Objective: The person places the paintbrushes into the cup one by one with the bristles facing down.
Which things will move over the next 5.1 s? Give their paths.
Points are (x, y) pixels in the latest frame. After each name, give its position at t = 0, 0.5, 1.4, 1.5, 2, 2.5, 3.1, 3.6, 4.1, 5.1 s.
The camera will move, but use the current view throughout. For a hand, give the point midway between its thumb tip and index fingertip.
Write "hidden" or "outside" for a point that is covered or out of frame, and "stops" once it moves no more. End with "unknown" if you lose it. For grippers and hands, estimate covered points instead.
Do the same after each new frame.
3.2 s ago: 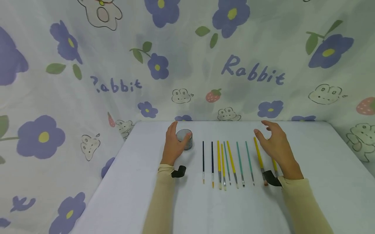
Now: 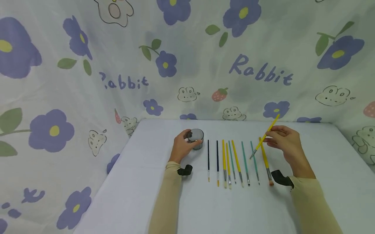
yellow paintbrush: (264, 137) (243, 122) (220, 114) (218, 116) (211, 124) (210, 124) (205, 126) stops
right hand: (263, 130) (243, 117) (218, 110) (216, 111) (208, 119) (205, 122) (214, 121) (243, 127) (257, 134) (258, 151)

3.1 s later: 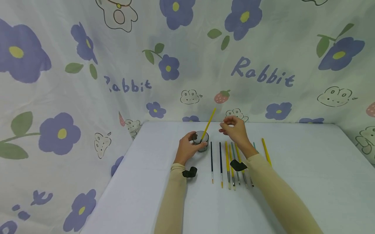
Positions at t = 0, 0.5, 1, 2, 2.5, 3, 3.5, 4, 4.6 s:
thick yellow paintbrush: (270, 161) (270, 161) (270, 161) (268, 162) (270, 162) (269, 156) (265, 146) (256, 136) (239, 124)
right hand: (217, 123) (245, 128) (260, 135) (261, 152) (264, 156) (264, 147) (261, 137) (255, 129) (238, 119)

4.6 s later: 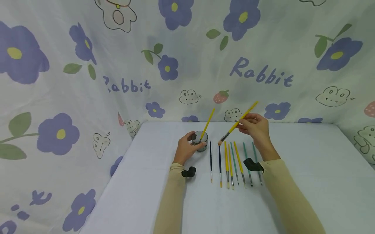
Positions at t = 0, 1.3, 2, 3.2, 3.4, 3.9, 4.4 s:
thick yellow paintbrush: (238, 124) (215, 124) (212, 127) stops
right hand: (236, 119) (212, 120) (208, 124) (234, 127) (243, 132) (252, 139) (248, 150)

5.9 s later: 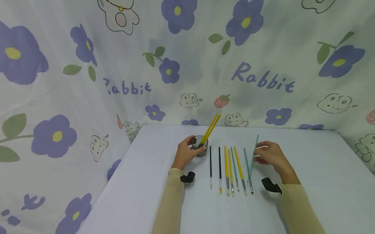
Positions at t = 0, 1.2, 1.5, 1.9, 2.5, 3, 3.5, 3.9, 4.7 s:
thin teal paintbrush: (253, 159) (238, 128) (231, 126) (222, 127) (214, 129) (213, 132) stops
right hand: (250, 150) (237, 124) (231, 122) (222, 122) (213, 125) (211, 130) (211, 130) (220, 127) (242, 141)

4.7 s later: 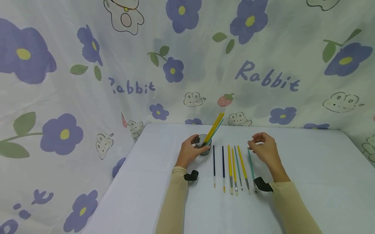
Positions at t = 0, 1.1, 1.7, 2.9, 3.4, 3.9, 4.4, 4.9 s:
flat-tipped teal paintbrush: (252, 169) (254, 169) (254, 167) (245, 137) (235, 128) (225, 128) (220, 129) (218, 132)
right hand: (246, 140) (248, 159) (248, 155) (246, 130) (236, 123) (226, 122) (220, 124) (216, 128)

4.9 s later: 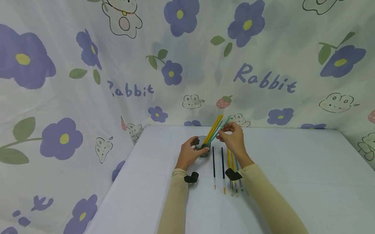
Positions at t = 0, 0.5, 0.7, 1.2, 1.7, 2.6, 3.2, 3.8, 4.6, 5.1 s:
yellow paintbrush: (243, 170) (243, 170) (243, 170) (243, 170) (243, 170) (246, 170) (249, 170) (242, 157) (238, 141) (233, 132)
right hand: (215, 129) (219, 128) (225, 128) (236, 138) (236, 148) (237, 159) (241, 161) (240, 146) (239, 135) (234, 127)

